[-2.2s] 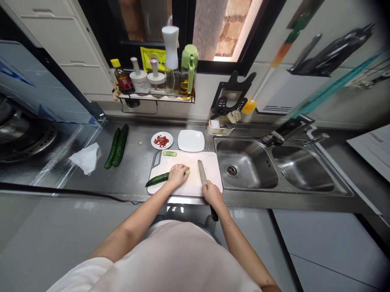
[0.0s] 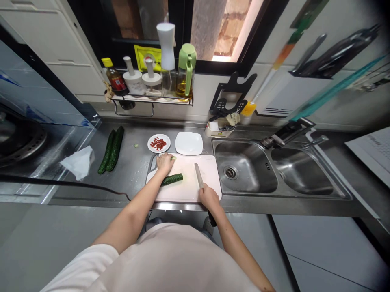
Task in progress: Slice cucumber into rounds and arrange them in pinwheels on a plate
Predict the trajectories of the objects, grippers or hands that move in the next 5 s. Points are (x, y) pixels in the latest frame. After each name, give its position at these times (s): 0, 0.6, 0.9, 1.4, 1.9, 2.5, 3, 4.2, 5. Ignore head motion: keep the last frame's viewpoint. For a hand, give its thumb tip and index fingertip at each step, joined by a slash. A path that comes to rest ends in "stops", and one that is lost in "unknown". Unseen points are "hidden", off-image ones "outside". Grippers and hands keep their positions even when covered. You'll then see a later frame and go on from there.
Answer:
kitchen knife with black handle: (200, 182) (201, 181) (201, 181) (200, 181) (190, 178) (187, 178) (186, 178) (186, 183) (186, 186)
left hand: (174, 158)/(173, 158) (172, 161)/(173, 159) (174, 166)/(174, 164) (177, 176)/(177, 174) (180, 177)/(181, 175) stops
right hand: (203, 189)/(202, 189) (203, 189)/(202, 189) (203, 189)/(202, 188) (203, 188)/(201, 188) (191, 184)/(192, 183) (188, 183)/(188, 182) (188, 184)/(188, 182) (188, 189)/(188, 187) (189, 192)/(188, 191)

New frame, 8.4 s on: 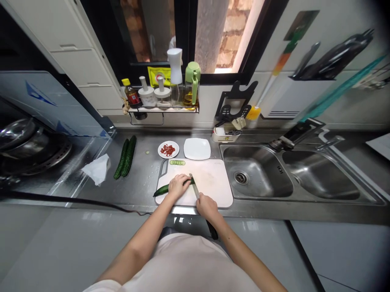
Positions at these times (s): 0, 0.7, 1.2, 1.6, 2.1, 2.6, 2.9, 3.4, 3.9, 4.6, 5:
kitchen knife with black handle: (196, 191) (195, 188) (197, 194) (202, 192) (205, 192) (206, 194) (205, 194) (209, 193) (209, 192) (207, 189) (206, 188)
round cucumber slice: hidden hidden hidden (195, 179) (195, 180) (195, 183) (191, 176) (185, 167) (186, 163) stops
left hand: (190, 181)/(191, 180) (190, 181)/(191, 180) (190, 181)/(191, 179) (189, 178)/(189, 176) (190, 178)/(190, 173) (195, 184)/(194, 181) (194, 178)/(194, 180) (183, 166)/(183, 165) (183, 161)/(183, 162) (185, 163)/(183, 162) (184, 165)/(183, 164)
right hand: (200, 199)/(199, 199) (198, 196)/(198, 195) (201, 202)/(200, 202) (208, 201)/(206, 200) (211, 200)/(210, 189) (210, 202)/(210, 190) (211, 204)/(210, 192) (215, 203)/(215, 193) (216, 202)/(215, 192) (214, 200)/(212, 192) (212, 197)/(210, 192)

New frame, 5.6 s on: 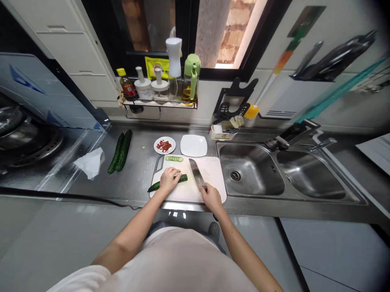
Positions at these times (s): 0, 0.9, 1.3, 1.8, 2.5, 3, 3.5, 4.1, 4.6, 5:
kitchen knife with black handle: (200, 179) (192, 179) (191, 179) (191, 184) stops
right hand: (202, 187)/(201, 188) (194, 185)/(193, 184) (193, 185)/(193, 185) (194, 190)/(193, 190) (195, 194)/(193, 194) (195, 196)/(194, 195) (193, 192)/(192, 191) stops

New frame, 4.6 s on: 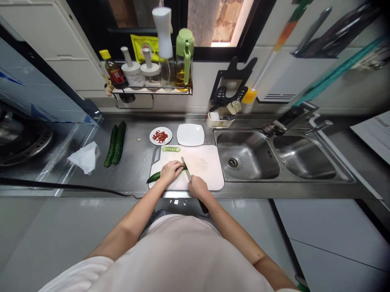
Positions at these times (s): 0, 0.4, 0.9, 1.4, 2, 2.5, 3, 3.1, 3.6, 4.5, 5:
left hand: (183, 167)/(184, 166) (183, 167)/(184, 165) (182, 167)/(184, 166) (183, 167)/(184, 166) (182, 167)/(184, 166) (182, 167)/(184, 166) (182, 167)/(184, 165) (182, 167)/(184, 165) (182, 167)/(184, 165) (182, 167)/(184, 165) (178, 162)/(179, 160)
right hand: (191, 181)/(191, 181) (191, 181)/(190, 180) (190, 179)/(189, 179) (193, 186)/(191, 185) (189, 177)/(189, 176) (193, 184)/(191, 184) (195, 189)/(193, 188) (195, 189)/(193, 188) (196, 191)/(194, 191) (192, 180)/(191, 179) (198, 178)/(196, 176)

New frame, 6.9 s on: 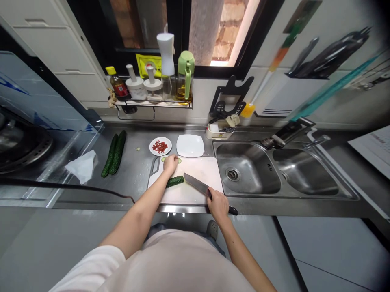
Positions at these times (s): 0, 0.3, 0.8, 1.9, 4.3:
kitchen knife with black handle: (202, 188) (202, 187) (202, 184) (203, 180) (203, 180)
partly sliced cucumber: (168, 182) (168, 182) (168, 182) (143, 173) (144, 175)
round cucumber slice: (179, 161) (180, 161) (179, 161) (179, 161) (176, 175)
left hand: (176, 159)/(178, 158) (177, 159)/(178, 159) (175, 168)/(175, 166) (151, 173)/(145, 169) (175, 174)/(174, 173)
right hand: (211, 197)/(209, 188) (210, 196)/(208, 187) (207, 191)/(206, 188) stops

